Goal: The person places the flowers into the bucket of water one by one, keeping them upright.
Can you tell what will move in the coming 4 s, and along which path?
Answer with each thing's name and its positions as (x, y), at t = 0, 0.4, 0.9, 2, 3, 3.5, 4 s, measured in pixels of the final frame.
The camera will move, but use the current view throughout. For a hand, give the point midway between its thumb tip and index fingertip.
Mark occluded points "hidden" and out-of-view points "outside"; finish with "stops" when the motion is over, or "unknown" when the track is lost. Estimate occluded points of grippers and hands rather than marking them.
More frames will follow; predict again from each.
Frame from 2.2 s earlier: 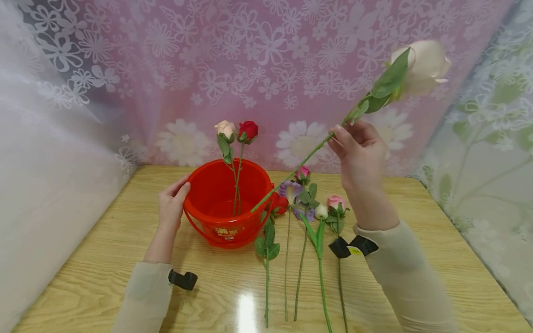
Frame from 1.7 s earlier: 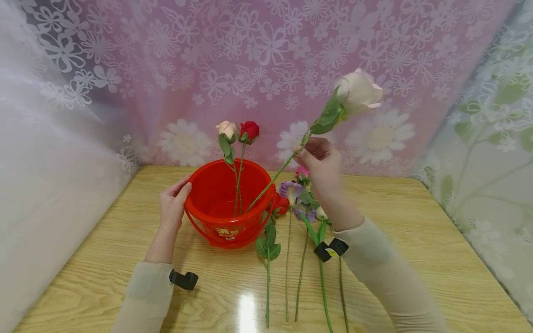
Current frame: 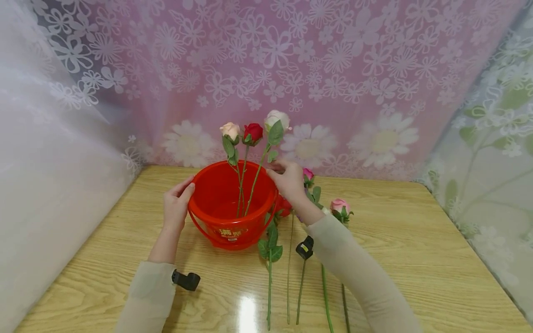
light pink rose: (341, 225) (341, 225) (341, 225) (341, 225) (341, 225) (344, 254) (342, 254)
right hand: (273, 167) (283, 172) (303, 187) (346, 217) (350, 242) (347, 244) (346, 246)

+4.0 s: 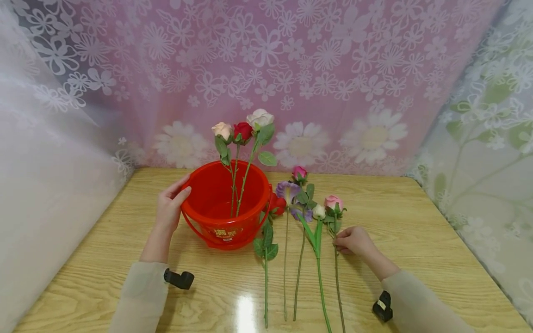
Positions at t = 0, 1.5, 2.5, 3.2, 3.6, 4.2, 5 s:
light pink rose: (336, 250) (340, 227) (327, 174) (313, 164) (302, 159) (278, 164) (270, 172)
right hand: (339, 241) (348, 209) (342, 165) (327, 157) (310, 155) (283, 161) (273, 174)

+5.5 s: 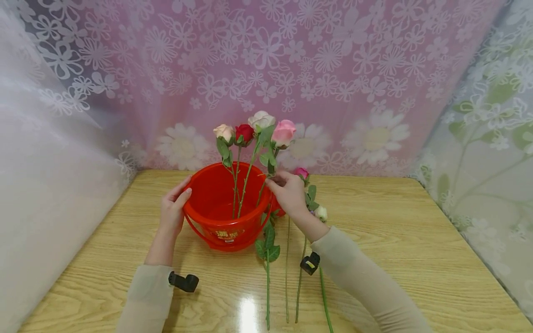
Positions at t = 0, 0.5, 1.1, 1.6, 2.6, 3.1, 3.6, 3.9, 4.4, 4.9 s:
light pink rose: (267, 178) (253, 175) stops
right hand: (272, 180) (274, 179) (292, 192) (307, 204) (322, 246) (324, 265) (325, 273) (326, 276) stops

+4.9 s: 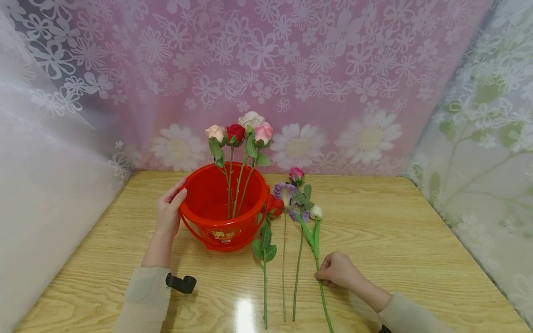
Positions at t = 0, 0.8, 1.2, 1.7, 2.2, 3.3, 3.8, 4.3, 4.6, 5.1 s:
white tulip: (317, 260) (318, 260) (319, 257) (323, 247) (325, 229) (300, 170) (289, 129) (258, 142) (242, 165) (229, 182)
right hand: (324, 276) (325, 274) (325, 264) (327, 257) (327, 242) (300, 187) (282, 147) (256, 156) (244, 175) (235, 196)

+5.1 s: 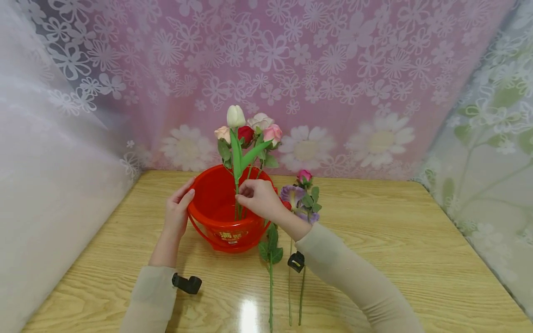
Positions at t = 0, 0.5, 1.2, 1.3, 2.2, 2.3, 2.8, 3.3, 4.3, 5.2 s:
white tulip: (237, 183) (233, 190) (218, 189) stops
magenta rose: (304, 274) (304, 274) (304, 274) (304, 274) (304, 274) (304, 274) (304, 274) (304, 274) (309, 240) (312, 238)
right hand: (243, 197) (240, 204) (242, 201) (245, 202) (288, 206) (292, 208) (306, 213) (312, 219) (314, 230) (318, 226)

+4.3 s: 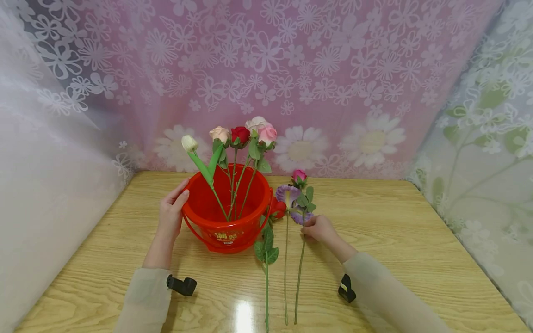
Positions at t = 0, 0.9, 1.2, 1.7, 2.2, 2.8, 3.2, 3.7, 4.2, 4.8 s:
magenta rose: (304, 239) (307, 237) (310, 233) (315, 222) (319, 198) (316, 147) (303, 129) (273, 149) (257, 174) (249, 179)
right hand: (308, 230) (312, 225) (315, 221) (319, 212) (320, 188) (316, 139) (304, 123) (271, 147) (255, 169) (249, 179)

